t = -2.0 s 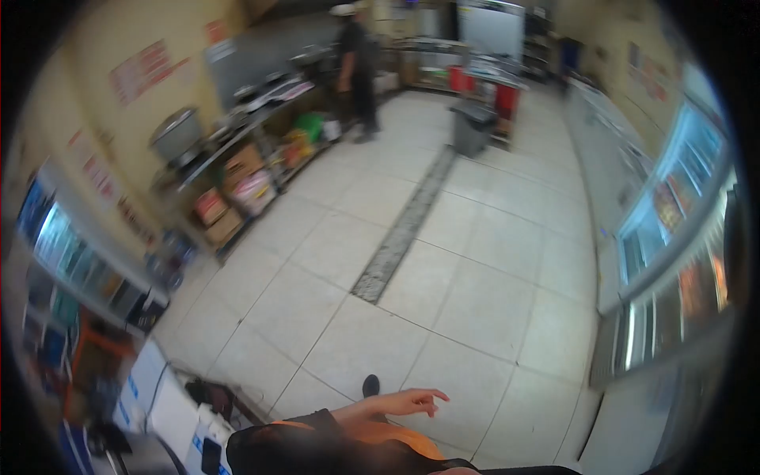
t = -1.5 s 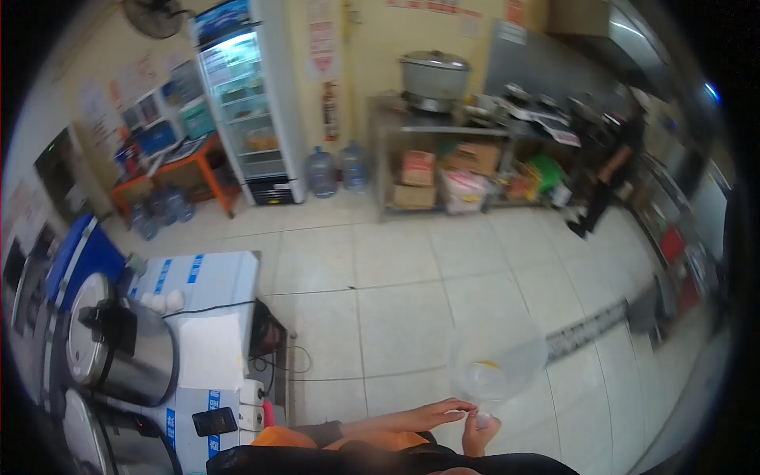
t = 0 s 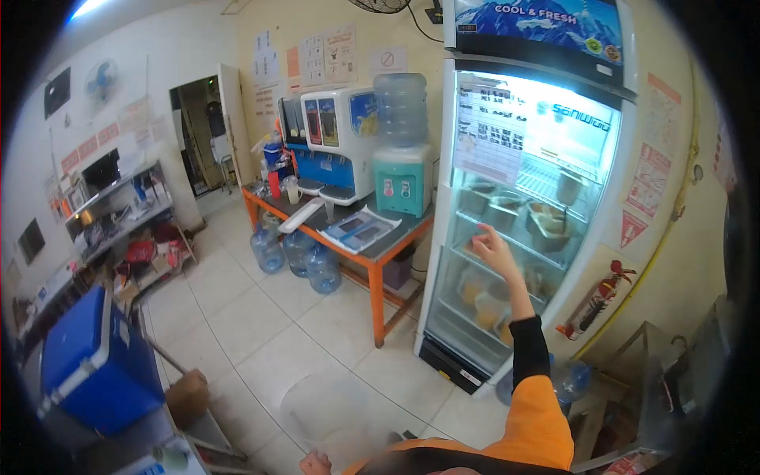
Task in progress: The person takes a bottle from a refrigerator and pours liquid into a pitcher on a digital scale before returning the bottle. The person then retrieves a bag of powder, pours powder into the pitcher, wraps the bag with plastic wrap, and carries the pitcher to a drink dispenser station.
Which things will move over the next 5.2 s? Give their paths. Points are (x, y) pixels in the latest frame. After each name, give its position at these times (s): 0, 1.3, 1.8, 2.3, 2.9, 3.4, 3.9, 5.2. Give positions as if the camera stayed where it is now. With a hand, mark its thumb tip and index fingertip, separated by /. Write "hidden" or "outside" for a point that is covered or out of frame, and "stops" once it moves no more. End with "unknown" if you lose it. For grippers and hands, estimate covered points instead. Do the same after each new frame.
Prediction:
clear plastic pitcher: (336, 420) (361, 233) (371, 243) (337, 270) (387, 395) (438, 342) (525, 438) hidden
green syrup bottle: hidden (428, 97) (474, 105) (371, 99) (265, 319) outside outside hidden
glass refrigerator door: (518, 226) (528, 224) (553, 201) (553, 201) (518, 190) (511, 229) hidden hidden
left hand: (322, 450)/(316, 447) (334, 212)/(333, 217) (340, 233)/(334, 237) (326, 246)/(327, 247) (405, 364)/(397, 355) (436, 309)/(431, 312) (527, 431)/(521, 435) unknown
right hand: (475, 242)/(477, 227) (396, 170)/(400, 160) (494, 119)/(505, 114) (411, 100)/(422, 96) (241, 331)/(244, 341) outside outside unknown

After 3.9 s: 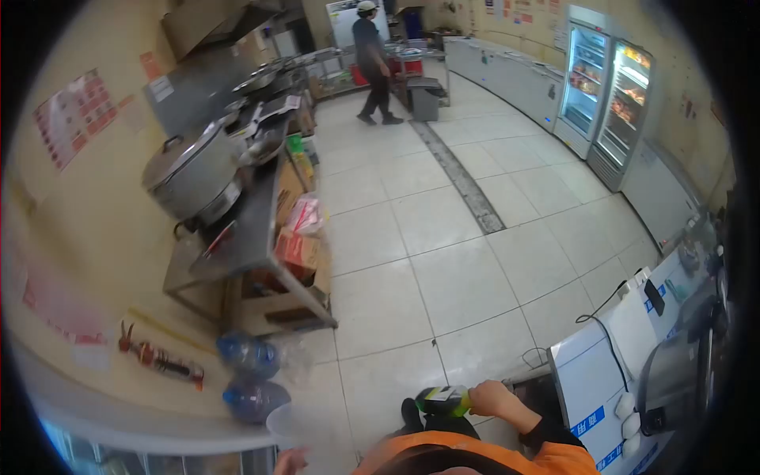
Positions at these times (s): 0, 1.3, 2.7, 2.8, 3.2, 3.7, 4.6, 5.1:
clear plastic pitcher: (304, 435) (312, 88) (263, 90) stops
green syrup bottle: (444, 401) (408, 126) (323, 86) (319, 86) (313, 85) (314, 87) (298, 72) (294, 71)
left hand: (296, 453)/(304, 451) (315, 78)/(320, 82) (277, 79)/(273, 79) (293, 86)/(288, 84) (299, 94)/(294, 92) (298, 93)/(293, 91) (305, 82)/(296, 80) (301, 76)/(289, 79)
right hand: (470, 422)/(477, 409) (423, 126)/(425, 125) (331, 85)/(332, 85) (327, 84)/(328, 84) (320, 84)/(318, 84) (321, 85)/(319, 86) (298, 70)/(295, 72) (286, 67)/(286, 69)

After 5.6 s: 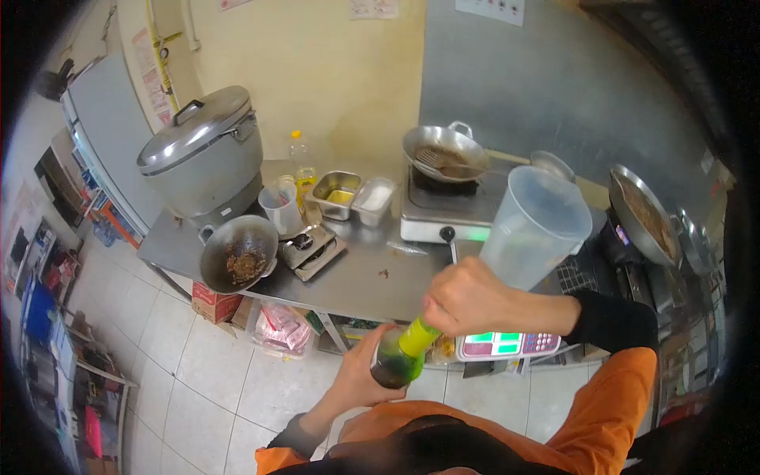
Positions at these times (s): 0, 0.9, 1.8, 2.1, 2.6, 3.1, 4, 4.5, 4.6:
green syrup bottle: (400, 355) (335, 325) (355, 302) (371, 309) (372, 339) (369, 304) (514, 327) (524, 330) (526, 333)
white bottle cap: hidden hidden hidden hidden hidden hidden (583, 247) (609, 253) (629, 242)
left hand: (405, 384)/(390, 324) (351, 345)/(312, 305) (377, 329)/(346, 279) (387, 335)/(367, 279) (364, 362)/(408, 308) (391, 332)/(378, 269) (509, 360)/(525, 303) (512, 356)/(536, 312) (515, 357)/(538, 314)
right hand: (429, 302)/(451, 301) (373, 273)/(373, 272) (378, 275)/(379, 274) (396, 245)/(393, 235) (387, 242)/(389, 233) (372, 237)/(394, 225) (580, 262)/(561, 241) (613, 270)/(600, 256) (630, 251)/(621, 241)

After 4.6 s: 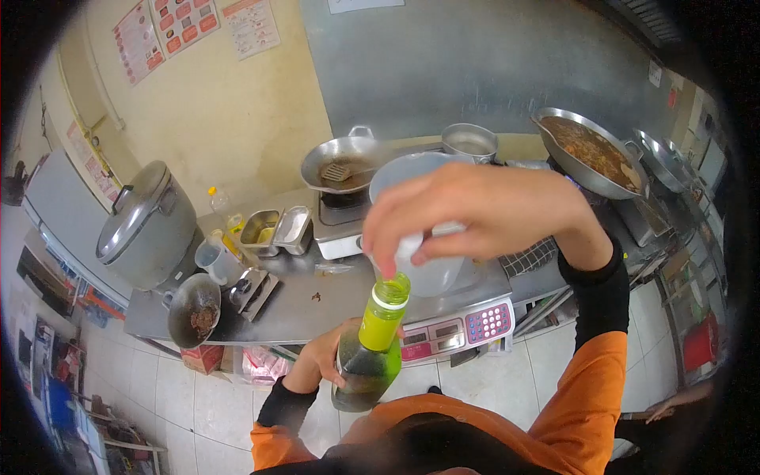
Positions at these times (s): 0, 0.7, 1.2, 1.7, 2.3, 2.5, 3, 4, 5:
green syrup bottle: (368, 357) (337, 255) (338, 247) (342, 240) (347, 239) (348, 238) (347, 234) (346, 233) (350, 221)
white bottle cap: (411, 251) (503, 331) (485, 339) (475, 348) (480, 350) (479, 351) (478, 353) stops
left hand: (343, 386)/(397, 330) (359, 281)/(354, 222) (352, 273)/(350, 216) (352, 263)/(348, 207) (354, 261)/(353, 209) (358, 260)/(355, 209) (355, 258)/(354, 206) (354, 254)/(352, 203) (366, 244)/(358, 193)
right hand: (416, 264)/(390, 256) (503, 342)/(491, 334) (485, 347)/(473, 341) (475, 357)/(464, 351) (479, 359)/(470, 352) (479, 360)/(469, 352) (479, 360)/(467, 353) (477, 362)/(467, 354) (474, 365)/(464, 358)

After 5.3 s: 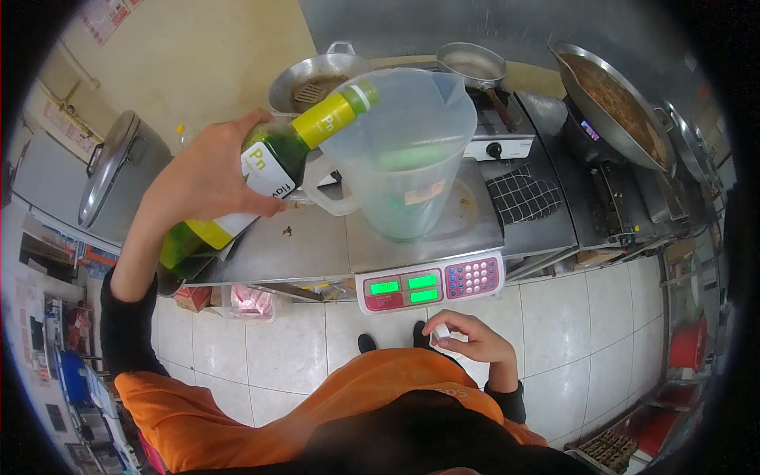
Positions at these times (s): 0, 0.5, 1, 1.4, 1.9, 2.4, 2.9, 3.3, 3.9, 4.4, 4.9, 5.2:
green syrup bottle: (261, 175) (264, 177) (265, 171) (266, 166) (263, 158) (260, 141) (226, 245) (229, 438) (141, 432) (92, 398) (66, 351) (62, 327)
white bottle cap: (441, 332) (440, 333) (440, 331) (440, 329) (438, 328) (436, 331) (412, 323) (200, 407) (108, 409) (78, 381) (57, 333) (59, 311)
right hand: (440, 343)/(428, 333) (441, 342)/(428, 332) (440, 340)/(428, 330) (441, 340)/(428, 329) (440, 339)/(427, 329) (436, 340)/(425, 330) (402, 341)/(393, 316) (211, 413)/(191, 401) (112, 409)/(106, 412) (79, 383)/(78, 381) (58, 337)/(57, 337) (53, 312)/(54, 309)

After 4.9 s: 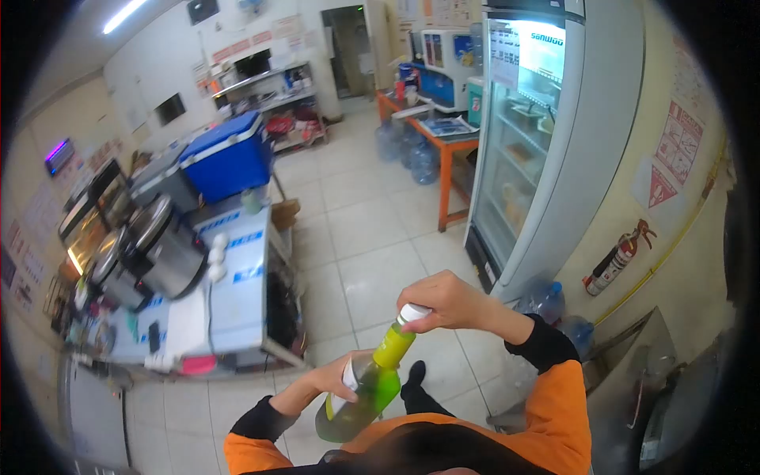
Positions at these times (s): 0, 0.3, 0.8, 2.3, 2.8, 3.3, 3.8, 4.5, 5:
green syrup bottle: (361, 391) (373, 217) (384, 127) (458, 30) (511, 41) (492, 38) hidden hidden hidden
white bottle cap: (414, 315) (403, 175) (406, 105) (457, 15) (518, 34) (495, 43) hidden hidden hidden
glass refrigerator door: (517, 148) (517, 148) (517, 148) (547, 161) (536, 174) (550, 149) (539, 125) hidden hidden
left hand: (358, 406)/(394, 367) (384, 226)/(387, 199) (384, 131)/(397, 124) (459, 38)/(456, 25) (515, 47)/(512, 32) (486, 41)/(490, 39) (453, 81)/(460, 83) (545, 422)/(551, 432) (500, 434)/(502, 431)
right hand: (406, 335)/(395, 314) (401, 160)/(408, 160) (404, 103)/(410, 105) (445, 122)/(455, 127) (433, 127)/(438, 130) (431, 112)/(437, 118) (438, 168)/(447, 168) (379, 373)/(381, 380) (419, 454)/(410, 455)

